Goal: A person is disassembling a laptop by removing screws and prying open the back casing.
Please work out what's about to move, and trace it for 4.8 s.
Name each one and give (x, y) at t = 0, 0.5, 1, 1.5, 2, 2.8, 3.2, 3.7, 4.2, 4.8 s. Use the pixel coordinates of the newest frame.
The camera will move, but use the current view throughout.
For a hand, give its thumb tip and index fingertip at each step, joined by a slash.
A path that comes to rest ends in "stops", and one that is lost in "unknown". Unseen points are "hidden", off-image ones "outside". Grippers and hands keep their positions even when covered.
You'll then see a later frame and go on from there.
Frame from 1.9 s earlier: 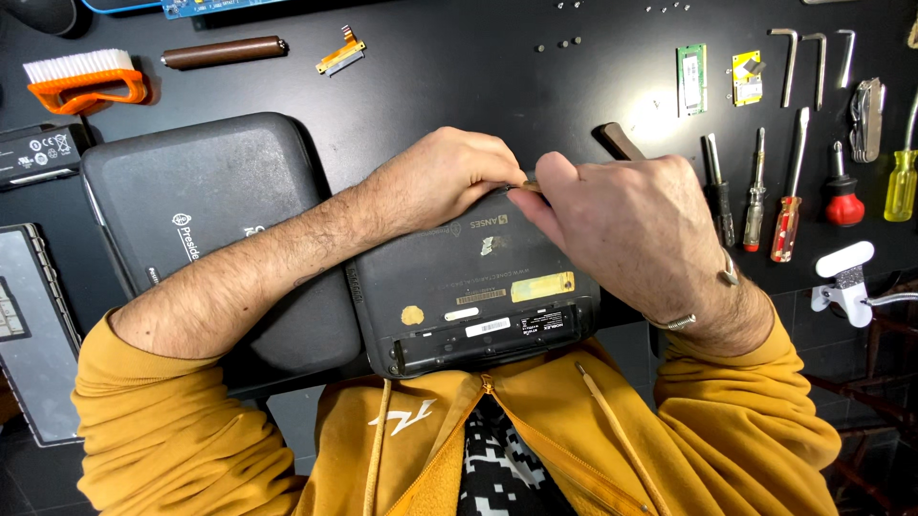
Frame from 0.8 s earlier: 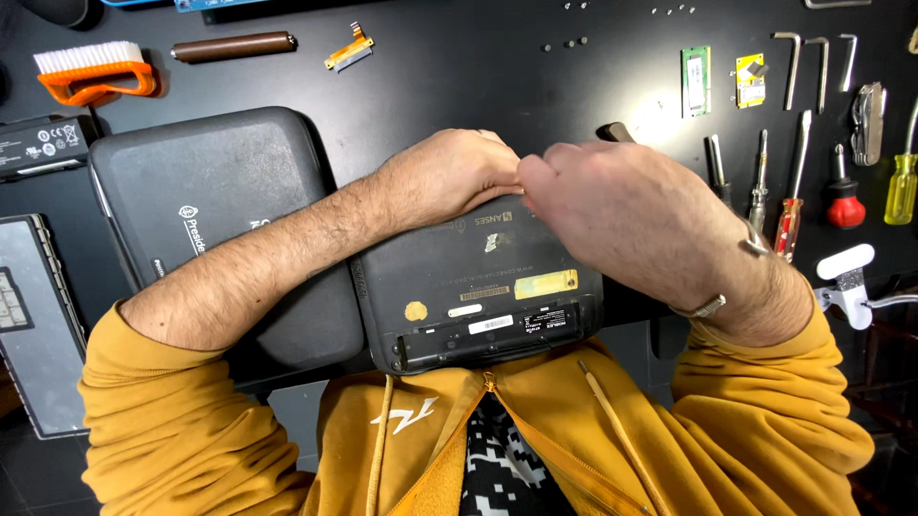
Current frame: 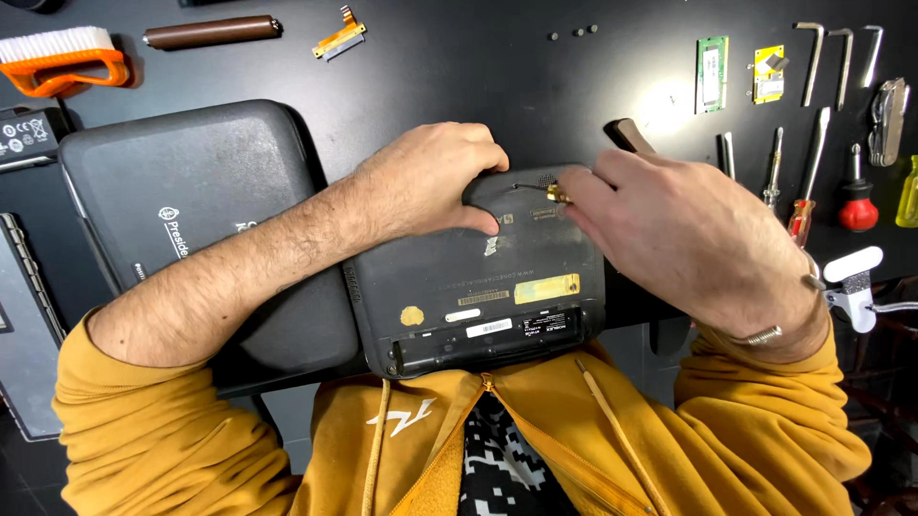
blue-handled screwdriver: (556, 192) (560, 179) (603, 162) (638, 160) (564, 202) (551, 201) (545, 201) (558, 191) (749, 241) (781, 196)
left hand: (494, 236)/(498, 174) (495, 237)/(501, 173) (526, 179)/(526, 181) (519, 199)/(505, 194) (487, 214)/(524, 187) (485, 213)/(521, 187) (516, 179)/(542, 190) (536, 205)/(538, 199) (525, 186)/(521, 185) (520, 201)/(522, 188)
right hand: (573, 211)/(602, 206) (607, 202)/(589, 212) (617, 182)/(606, 145) (661, 170)/(646, 143) (562, 215)/(570, 194) (541, 212)/(584, 208) (533, 212)/(587, 199) (615, 217)/(597, 225) (711, 268)/(730, 223) (764, 212)/(789, 209)

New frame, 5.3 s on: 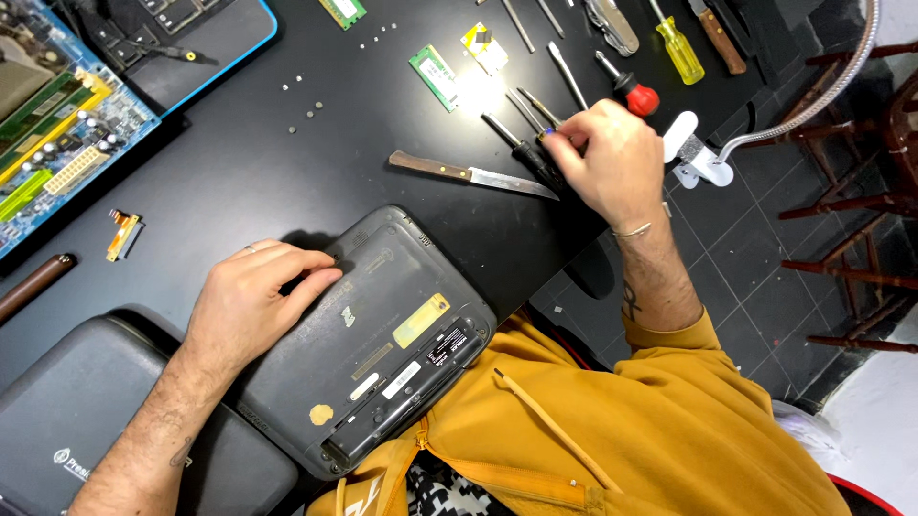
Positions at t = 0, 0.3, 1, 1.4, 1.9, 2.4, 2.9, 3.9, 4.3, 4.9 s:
blue-handled screwdriver: (542, 132) (509, 136) stops
clear tester screwdriver with red cap: (542, 110) (542, 110) (552, 117) (581, 81) (437, 222) (344, 263) (335, 261) (320, 258) (324, 261) hidden
left hand: (336, 267)/(334, 263) (290, 236)/(301, 225) (151, 217)/(162, 184) (156, 236)/(193, 236) outside (240, 251)/(255, 249) (310, 255)/(326, 244) (318, 260)/(338, 250) (329, 266)/(345, 255) (337, 265)/(348, 256)
right hand: (553, 140)/(564, 137) (561, 130)/(572, 128) (570, 131)/(578, 129) (597, 100)/(600, 112) (434, 216)/(447, 201) (362, 264)/(372, 244) (350, 259)/(353, 245) (330, 257)/(353, 243) (337, 269)/(373, 245) (374, 246)/(363, 258)

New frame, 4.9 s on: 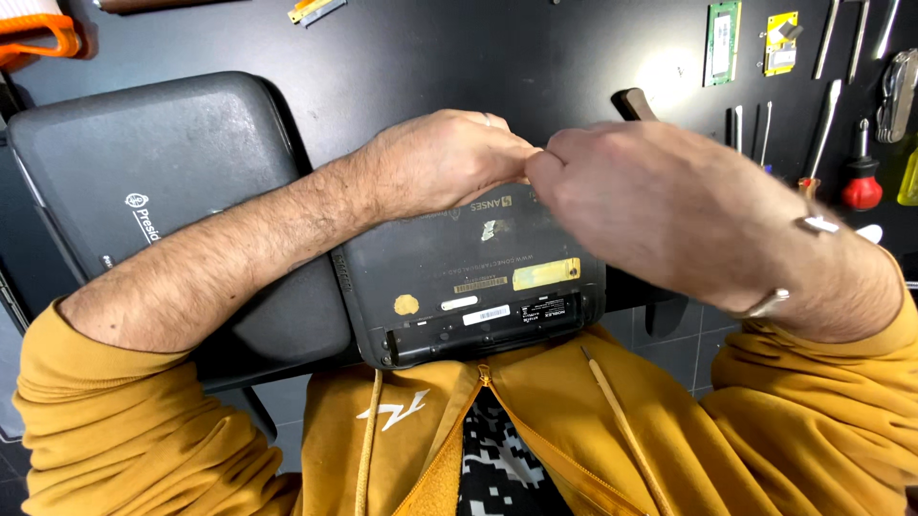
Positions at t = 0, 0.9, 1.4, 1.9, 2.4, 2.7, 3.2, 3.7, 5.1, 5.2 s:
left hand: (526, 178)/(536, 175) (528, 172)/(493, 181) (522, 170)/(514, 182) (547, 187)/(543, 187) (519, 169)/(493, 178) (546, 180)/(523, 175) (542, 179)/(544, 187) (539, 180)/(500, 177) (545, 196)/(540, 183) (548, 200)/(541, 183)
right hand: (597, 187)/(574, 191) (519, 214)/(618, 202) (593, 179)/(543, 191) (589, 189)/(593, 193) (595, 161)/(591, 200) (525, 194)/(592, 176) (599, 180)/(545, 179) (585, 181)/(556, 187) (516, 221)/(570, 174) (558, 179)/(584, 189)

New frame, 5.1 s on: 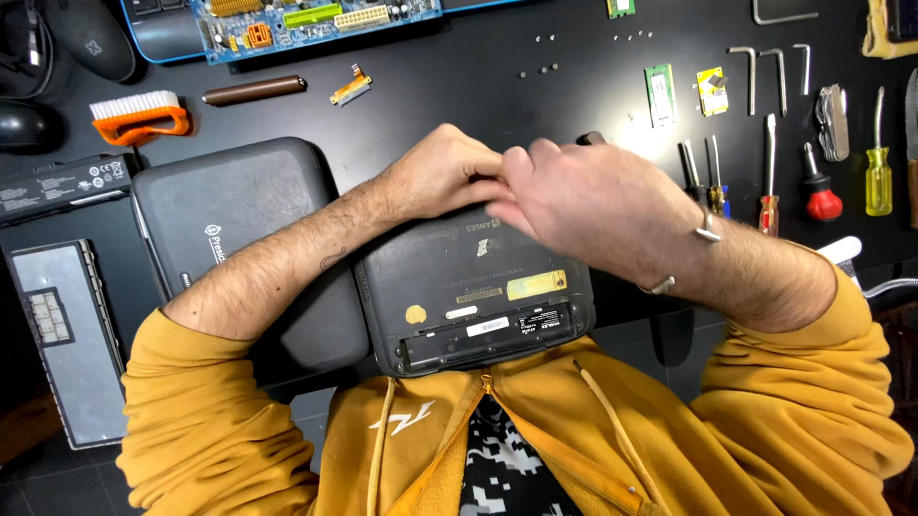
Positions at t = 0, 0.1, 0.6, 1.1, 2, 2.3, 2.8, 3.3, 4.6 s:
clear tester screwdriver with red cap: hidden hidden hidden hidden hidden hidden hidden (541, 191) (734, 165)
left hand: (519, 201)/(518, 196) (522, 204)/(517, 194) (521, 197)/(504, 194) (509, 187)/(491, 194) (515, 185)/(479, 188) (522, 198)/(491, 186) (531, 209)/(501, 192) (521, 202)/(516, 190) (445, 147)/(441, 150)
right hand: (496, 220)/(532, 179) (528, 188)/(548, 193) (502, 220)/(528, 175) (548, 196)/(535, 206) (543, 186)/(521, 201) (548, 180)/(532, 191) (553, 181)/(537, 185) (597, 195)/(592, 213) (732, 183)/(744, 193)

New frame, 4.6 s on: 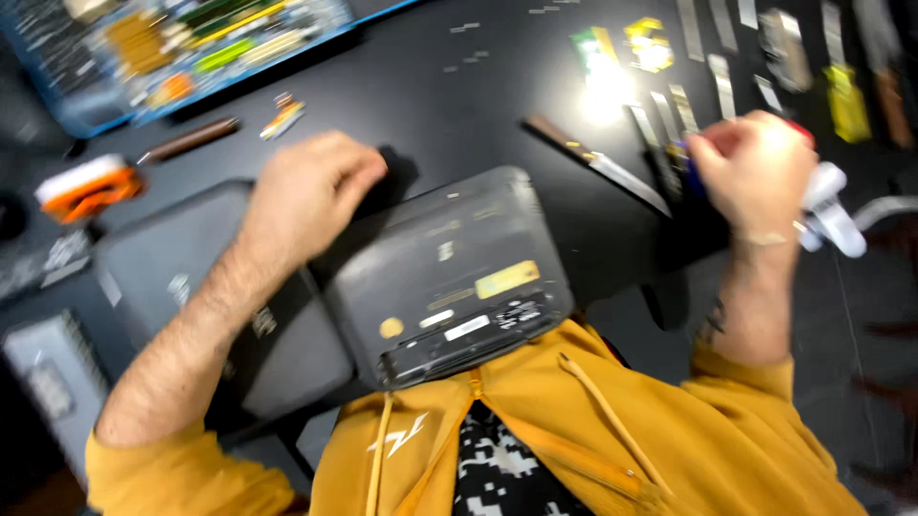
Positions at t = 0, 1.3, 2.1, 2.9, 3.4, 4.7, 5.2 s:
brown cylindrical tool: (189, 140) (488, 158) (524, 135) (580, 148) (575, 152) (234, 152) (182, 143)
left hand: (378, 167)/(377, 170) (446, 178)/(443, 146) (456, 194)/(461, 181) (389, 64)/(414, 69) (386, 61)/(418, 63) (232, 170)/(218, 156) (177, 145)/(183, 136)
right hand: (690, 141)/(705, 148) (456, 189)/(484, 195) (496, 151)/(472, 150) (550, 155)/(534, 149) (542, 163)/(528, 153) (479, 216)/(475, 202) (481, 209)/(477, 195)

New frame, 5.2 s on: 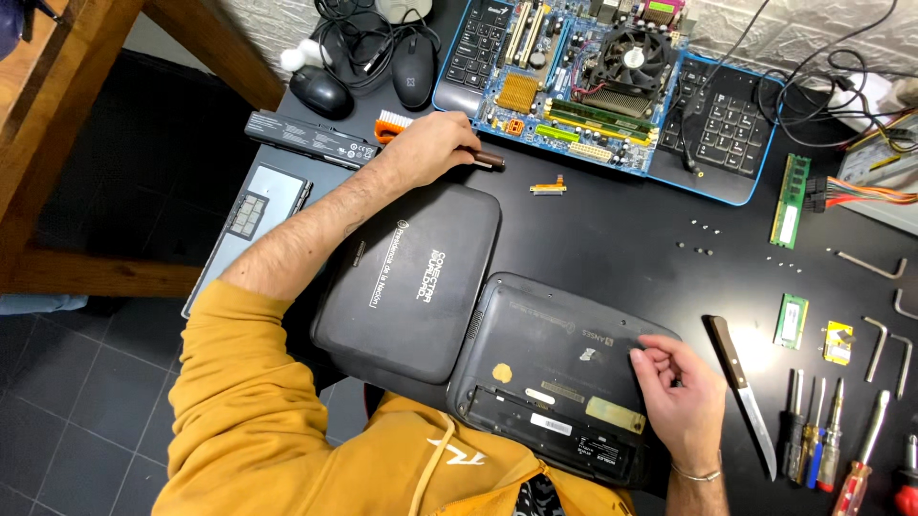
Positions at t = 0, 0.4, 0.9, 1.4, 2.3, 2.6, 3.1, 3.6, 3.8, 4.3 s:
small wooden-handled knife: (742, 390) (742, 390) (742, 390) (742, 390) (746, 379) (828, 400) (787, 414) (746, 421) (747, 462) (760, 413)
left hand: (472, 155)/(478, 153) (477, 158)/(476, 158) (579, 349)/(596, 323) outside (693, 347)/(712, 349) (725, 359)/(751, 358) (722, 362)/(721, 366) (644, 380)/(664, 331) stops
right hand: (638, 352)/(641, 341) (641, 352)/(642, 342) (744, 380)/(748, 376) (793, 410)/(801, 409) (744, 380)/(757, 394) (788, 370)/(811, 388) (727, 362)/(722, 359) (724, 374)/(703, 360) (696, 374)/(691, 366) (694, 363)/(700, 364)

